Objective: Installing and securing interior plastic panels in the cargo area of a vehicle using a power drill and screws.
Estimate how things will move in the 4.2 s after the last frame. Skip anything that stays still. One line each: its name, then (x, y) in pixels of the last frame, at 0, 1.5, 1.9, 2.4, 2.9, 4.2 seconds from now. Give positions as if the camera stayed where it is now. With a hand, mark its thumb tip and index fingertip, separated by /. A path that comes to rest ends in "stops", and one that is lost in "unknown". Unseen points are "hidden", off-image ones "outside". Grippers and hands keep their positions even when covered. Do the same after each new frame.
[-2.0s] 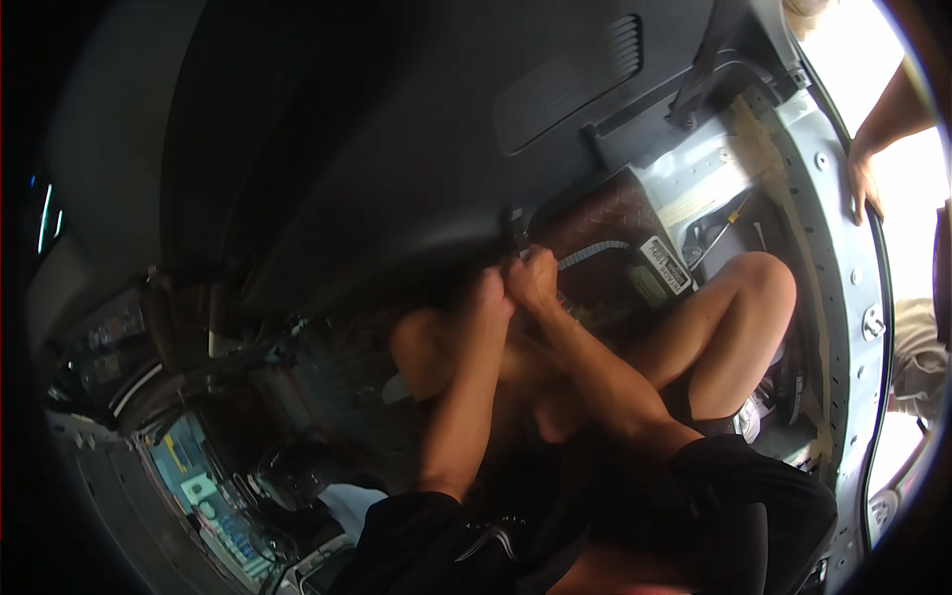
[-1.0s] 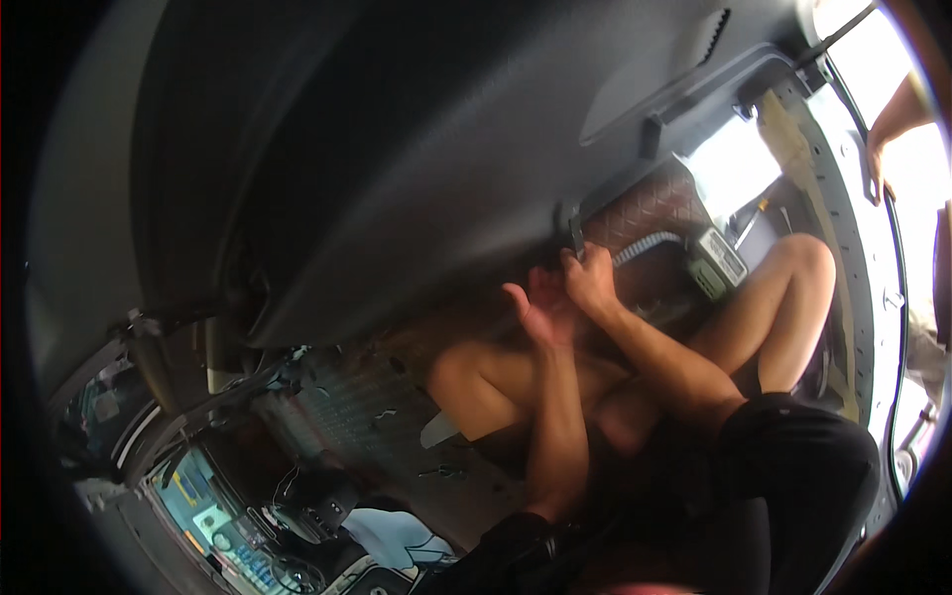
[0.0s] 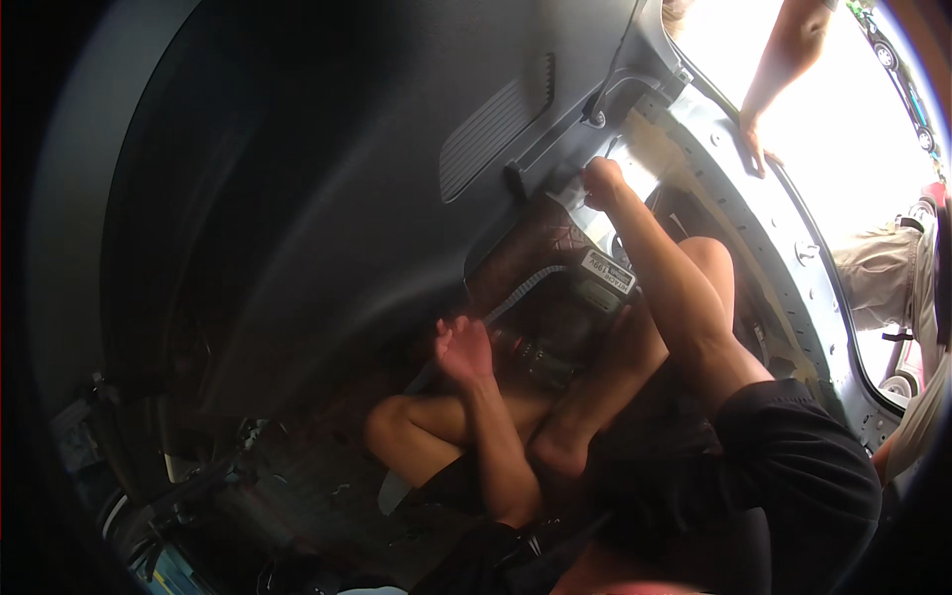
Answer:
flat black and metal trim tool: (579, 193) hidden hidden hidden hidden (487, 322)
right hand: (583, 167)/(578, 171) (516, 312)/(508, 306) (490, 286)/(494, 286) (484, 290)/(499, 301) (486, 299)/(499, 309) (489, 307)/(504, 317)

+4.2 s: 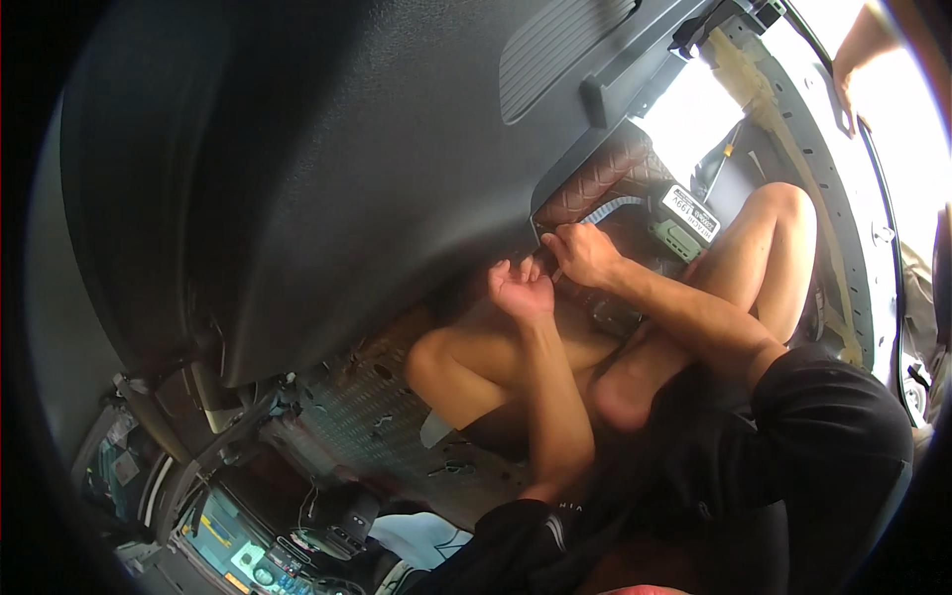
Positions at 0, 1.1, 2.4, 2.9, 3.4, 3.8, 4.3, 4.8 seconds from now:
left hand: (501, 264)/(502, 264) (514, 279)/(506, 287) (537, 276)/(503, 264) (557, 248)/(529, 218) (591, 221)/(580, 181) (568, 261)/(552, 224) (511, 465)/(503, 459) (503, 480)/(502, 476)
right hand: (549, 239)/(564, 250) (581, 243)/(580, 197) (554, 262)/(545, 216) (562, 228)/(557, 177) (589, 195)/(583, 150) (617, 201)/(604, 158) (868, 325)/(847, 245) (651, 320)/(623, 261)

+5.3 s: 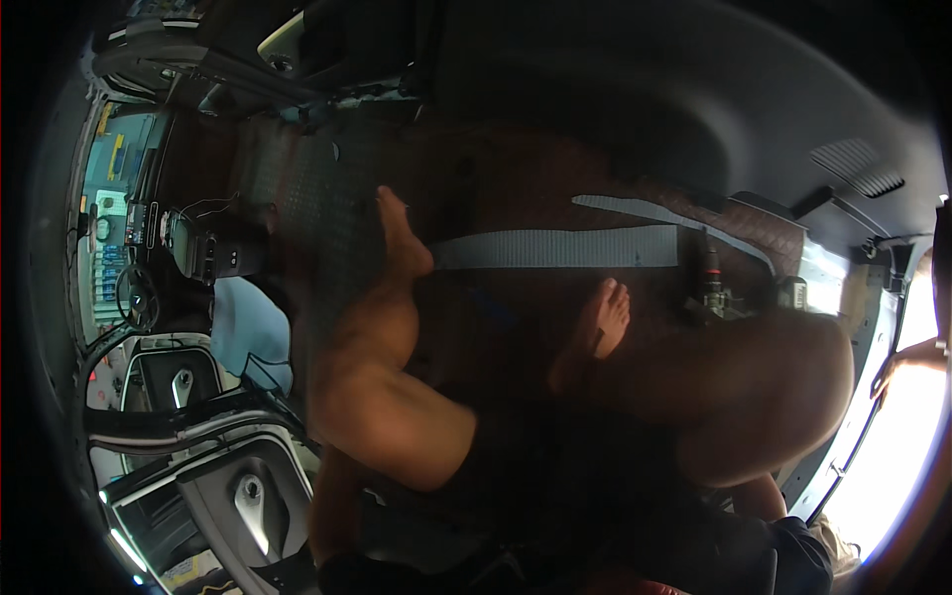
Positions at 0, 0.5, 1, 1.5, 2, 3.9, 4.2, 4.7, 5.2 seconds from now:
left hand: (342, 339)/(344, 337) (422, 126)/(423, 127) (432, 106)/(432, 103) (432, 78)/(434, 88) (444, 71)/(444, 80) (456, 82)/(466, 97) (448, 80)/(458, 92) (445, 80)/(439, 88) (446, 80)/(443, 88)
right hand: (701, 357)/(714, 335) (700, 388)/(716, 369) (723, 407)/(735, 391) (640, 297)/(638, 294) (547, 298)/(588, 292) (449, 87)/(457, 102) (446, 97)/(460, 118) (442, 102)/(470, 117) (441, 102)/(466, 113)

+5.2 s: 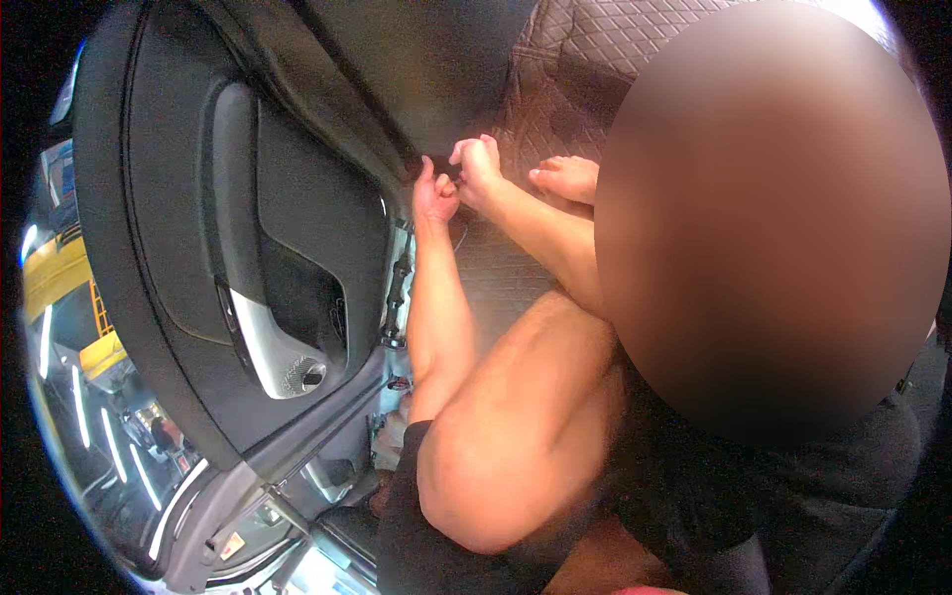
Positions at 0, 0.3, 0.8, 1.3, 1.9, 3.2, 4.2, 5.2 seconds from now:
left hand: (424, 154)/(432, 164) (423, 152)/(426, 169) (442, 168)/(459, 163) (441, 160)/(469, 163) (457, 154)/(469, 161) (486, 152)/(482, 165) (489, 160)/(485, 164) (487, 157)/(484, 154)
right hand: (455, 153)/(477, 136) (462, 158)/(474, 135) (474, 164)/(480, 139) (482, 172)/(480, 143) (538, 140)/(530, 115) (516, 102)/(531, 113) (511, 119)/(533, 133) (558, 66)/(541, 23)

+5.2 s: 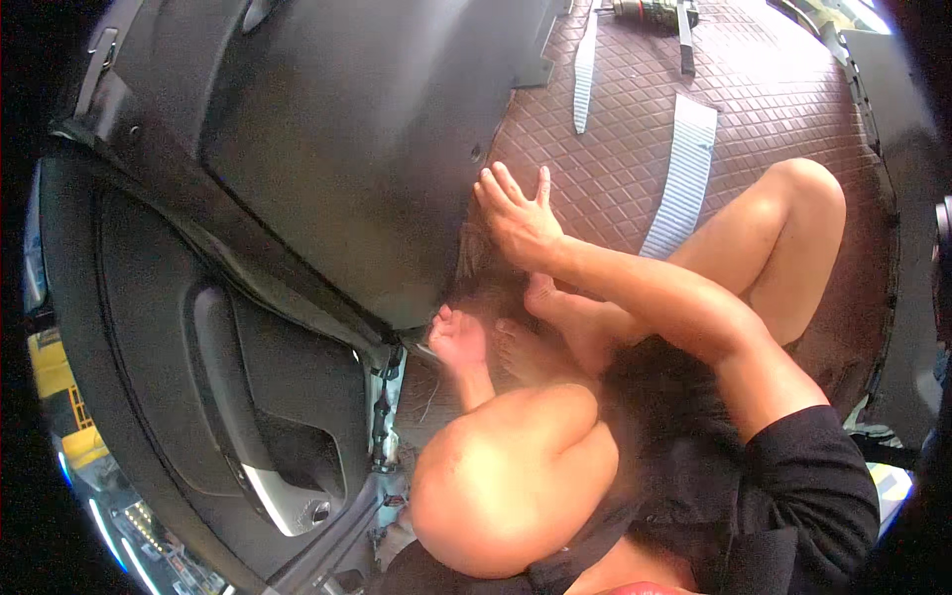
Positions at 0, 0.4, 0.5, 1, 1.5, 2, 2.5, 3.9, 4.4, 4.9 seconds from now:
flat black and metal trim tool: (686, 39) (686, 39) (686, 39) (686, 39) (675, 54) (662, 72) (514, 135) (485, 219) (471, 257) (493, 286)
left hand: (448, 322)/(444, 317) (454, 328)/(445, 327) (455, 331)/(444, 326) (454, 327)/(444, 322) (452, 329)/(441, 322) (454, 334)/(444, 327) (455, 336)/(443, 328) (458, 329)/(444, 322) (460, 327)/(444, 317) (453, 349)/(434, 326)
right hand: (503, 229)/(483, 186) (483, 240)/(480, 196) (485, 240)/(482, 196) (555, 204)/(552, 194) (651, 42)/(664, 36) (675, 64)/(674, 62) (538, 118)/(563, 125) (494, 222)/(516, 228) (486, 267)/(500, 270) (519, 286)/(541, 284)

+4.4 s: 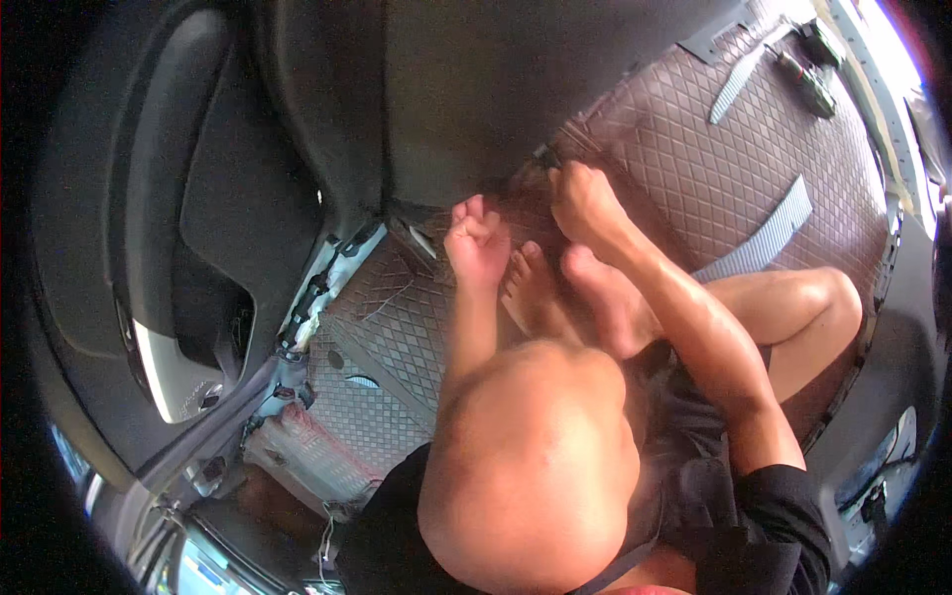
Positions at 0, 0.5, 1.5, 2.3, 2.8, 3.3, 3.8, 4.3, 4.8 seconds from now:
green cordless drill: (812, 74) (812, 74) (812, 74) (812, 74) (812, 74) (812, 74) (812, 74) (863, 80) (913, 130)
flat black and metal trim tool: (550, 162) (571, 204) (725, 78) (856, 248) (850, 254) (855, 261) (861, 268) stops
left hand: (481, 231)/(465, 211) (469, 253)/(452, 215) (674, 117)/(668, 70) (719, 35)/(730, 15) (717, 46)/(719, 25) (763, 164)/(750, 143) (785, 269)/(783, 264) (797, 273)/(791, 269) (892, 337)/(885, 329)
right hand: (554, 181)/(563, 193) (597, 221)/(613, 232) (694, 80)/(699, 98) (841, 265)/(851, 266) (831, 267)/(843, 270) (872, 234)/(879, 230) (814, 77)/(798, 55) (865, 96)/(855, 82) (908, 143)/(905, 130)

